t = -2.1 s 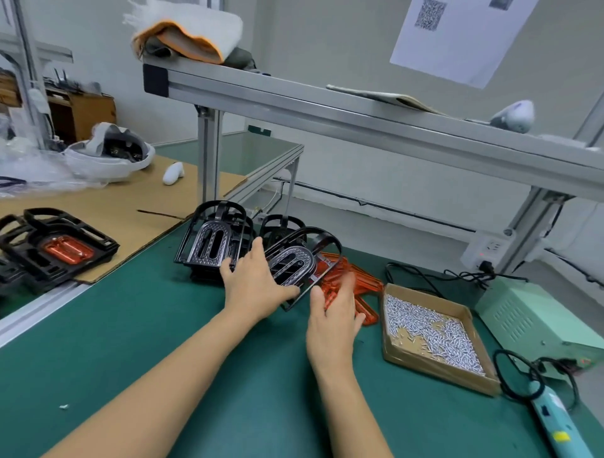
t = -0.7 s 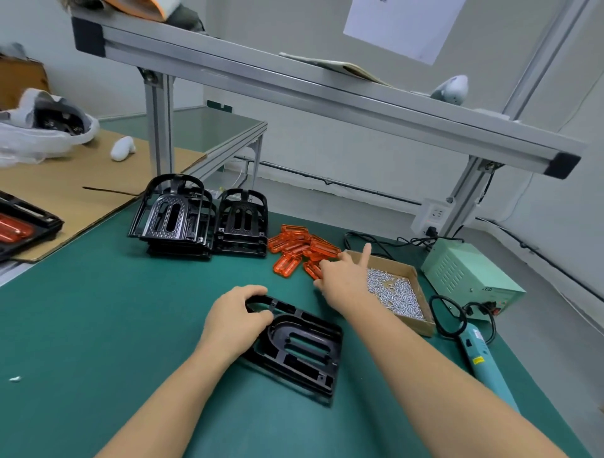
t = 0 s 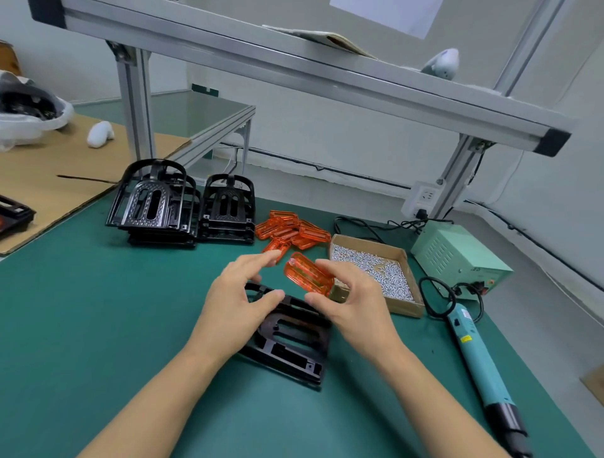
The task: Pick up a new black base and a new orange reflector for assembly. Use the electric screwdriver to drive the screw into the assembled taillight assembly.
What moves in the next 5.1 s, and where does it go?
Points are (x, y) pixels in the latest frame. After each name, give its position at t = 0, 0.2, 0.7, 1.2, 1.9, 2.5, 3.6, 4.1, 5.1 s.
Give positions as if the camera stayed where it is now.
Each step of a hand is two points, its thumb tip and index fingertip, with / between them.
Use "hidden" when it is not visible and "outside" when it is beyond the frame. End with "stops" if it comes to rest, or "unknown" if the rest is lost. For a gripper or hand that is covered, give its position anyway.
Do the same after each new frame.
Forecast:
black plastic base: (281, 335) (283, 338) (280, 337) (278, 342) (277, 343) (276, 340) (288, 344) (293, 349) (293, 349)
orange reflector: (309, 274) (309, 286) (319, 312) (303, 329) (303, 340) (306, 339) (310, 346) (323, 344) (323, 344)
teal electric screwdriver: (484, 370) (484, 370) (484, 370) (484, 370) (484, 370) (484, 370) (484, 370) (495, 378) (570, 277)
left hand: (281, 292)/(284, 250) (288, 299)/(295, 256) (270, 299)/(282, 271) (263, 306)/(278, 292) (263, 306)/(275, 303) (260, 302)/(275, 299) (303, 330)/(302, 310) (303, 328)/(304, 313) (349, 294)/(358, 299)
right hand: (304, 293)/(313, 259) (305, 305)/(309, 269) (318, 324)/(320, 292) (302, 338)/(300, 305) (302, 352)/(302, 315) (301, 347)/(302, 317) (344, 333)/(343, 301) (455, 372)/(485, 377) (516, 260)/(527, 245)

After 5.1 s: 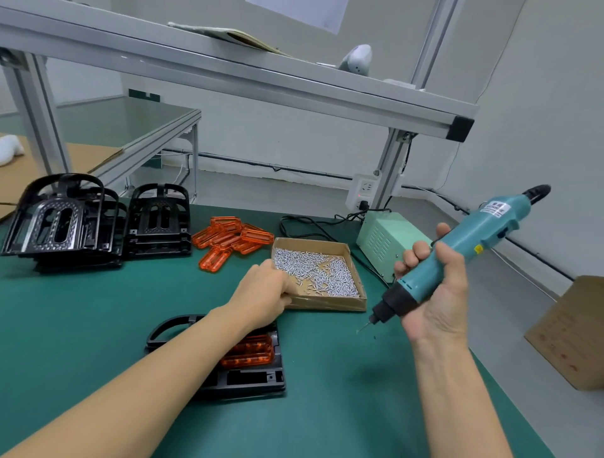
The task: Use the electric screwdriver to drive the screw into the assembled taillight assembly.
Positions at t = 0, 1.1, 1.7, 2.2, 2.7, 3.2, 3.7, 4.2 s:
teal electric screwdriver: (453, 253) (432, 254) (434, 256) (430, 254) (435, 257) (406, 248) (369, 251) (361, 254)
small silver screw: hidden hidden hidden hidden (292, 264) (264, 299) (258, 301) (259, 303)
left hand: (291, 294)/(301, 297) (299, 280)/(301, 284) (288, 274)/(295, 278) (295, 273)/(296, 276) (288, 263)/(296, 263) (257, 300)/(266, 296) (258, 306)/(262, 299) (257, 307)/(262, 301)
right hand: (428, 241)/(436, 226) (394, 241)/(409, 237) (394, 242)/(409, 236) (392, 242)/(406, 237) (418, 237)/(416, 242) (389, 218)/(402, 222) (375, 214)/(386, 217) (372, 218)/(382, 219)

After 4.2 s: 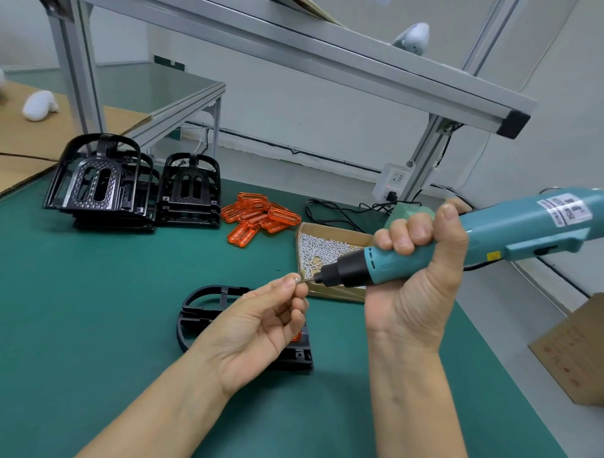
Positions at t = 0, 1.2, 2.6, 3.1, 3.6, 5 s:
teal electric screwdriver: (469, 239) (444, 253) hidden hidden (452, 243) (315, 209)
small silver screw: (301, 281) (293, 279) (296, 280) (296, 284) (296, 283) (294, 321)
left hand: (299, 285)/(305, 280) (289, 281)/(293, 277) (292, 287)/(302, 281) (289, 287)/(299, 286) (274, 282)/(278, 259) (295, 358)/(309, 319)
right hand: (438, 207)/(449, 209) (418, 222)/(424, 220) unknown

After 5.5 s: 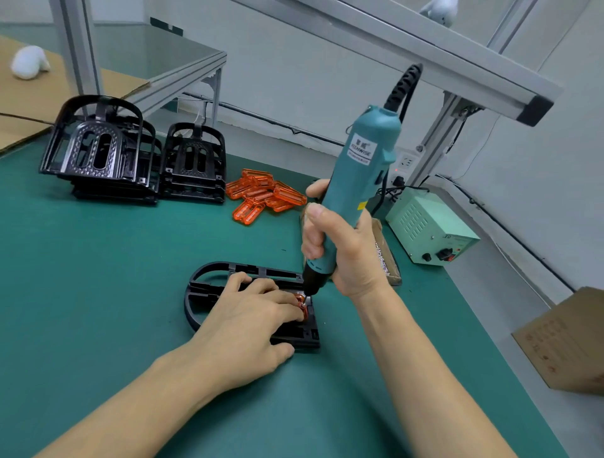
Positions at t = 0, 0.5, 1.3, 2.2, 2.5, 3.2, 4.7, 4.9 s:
teal electric screwdriver: (349, 196) (367, 204) (382, 214) (485, 248) (467, 250) (467, 252) (454, 236) (451, 238)
left hand: (303, 334)/(316, 297) (303, 336)/(317, 301) (305, 336)/(318, 299) (320, 324)/(312, 300) (335, 239)/(338, 242) (332, 236)/(333, 246) (293, 277)/(301, 271) (293, 279)/(300, 270)
right hand: (306, 207)/(307, 195) (320, 213)/(329, 202) (333, 231)/(331, 210) (437, 228)/(454, 223) (425, 231)/(438, 226) (425, 234)/(439, 228) (417, 214)/(429, 207) (411, 220)/(424, 210)

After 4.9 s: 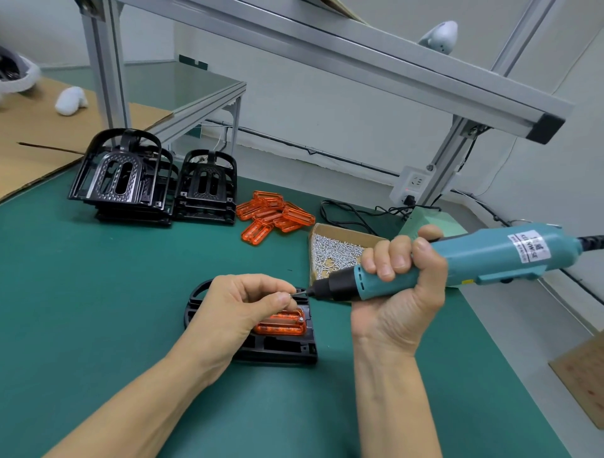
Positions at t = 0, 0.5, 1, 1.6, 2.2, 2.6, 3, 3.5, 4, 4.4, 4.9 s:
teal electric screwdriver: (448, 262) (364, 244) hidden hidden hidden (334, 207) (504, 272) (478, 346) (462, 351) (463, 352) (461, 358)
small silver screw: (294, 296) (274, 308) (252, 312) (246, 316) (245, 318) hidden hidden hidden hidden hidden hidden
left hand: (291, 301)/(299, 291) (260, 312)/(262, 277) (263, 356)/(262, 278) (261, 357)/(262, 278) (259, 356)/(258, 279) (260, 357)/(259, 280) (258, 359)/(260, 284) stops
right hand: (407, 243)/(420, 233) (360, 228)/(371, 215) (295, 221)/(302, 210) (263, 226)/(269, 213) (257, 228)/(271, 228) (352, 189)/(363, 189) (492, 230)/(481, 246) (435, 308)/(458, 334) (423, 315)/(453, 330) (419, 315)/(454, 331) (381, 273)/(395, 255)

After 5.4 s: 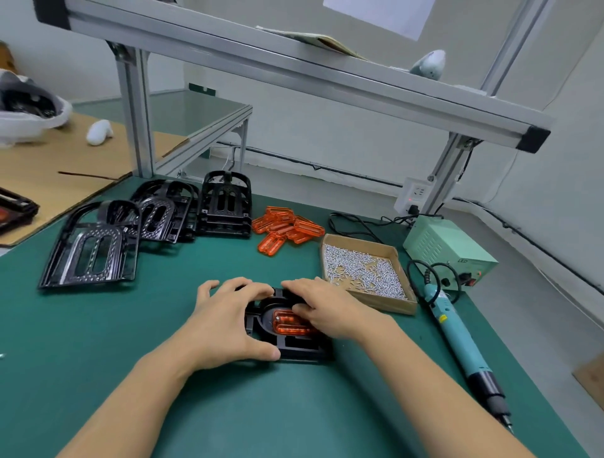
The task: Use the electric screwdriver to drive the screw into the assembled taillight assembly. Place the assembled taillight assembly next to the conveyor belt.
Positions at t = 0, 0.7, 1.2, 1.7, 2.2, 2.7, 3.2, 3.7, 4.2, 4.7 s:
black plastic base: (274, 324) (271, 320) (186, 272) (2, 263) outside outside outside outside outside outside
orange reflector: (293, 323) (286, 323) (201, 283) (18, 278) outside outside outside outside outside outside
left hand: (281, 356)/(277, 285) (254, 342)/(259, 268) (202, 280)/(119, 231) outside outside outside outside outside outside (34, 211)/(21, 173)
right hand: (292, 302)/(281, 277) (280, 297)/(276, 275) (220, 264)/(212, 252) (49, 260)/(59, 223) outside outside outside outside outside (82, 223)/(79, 184)

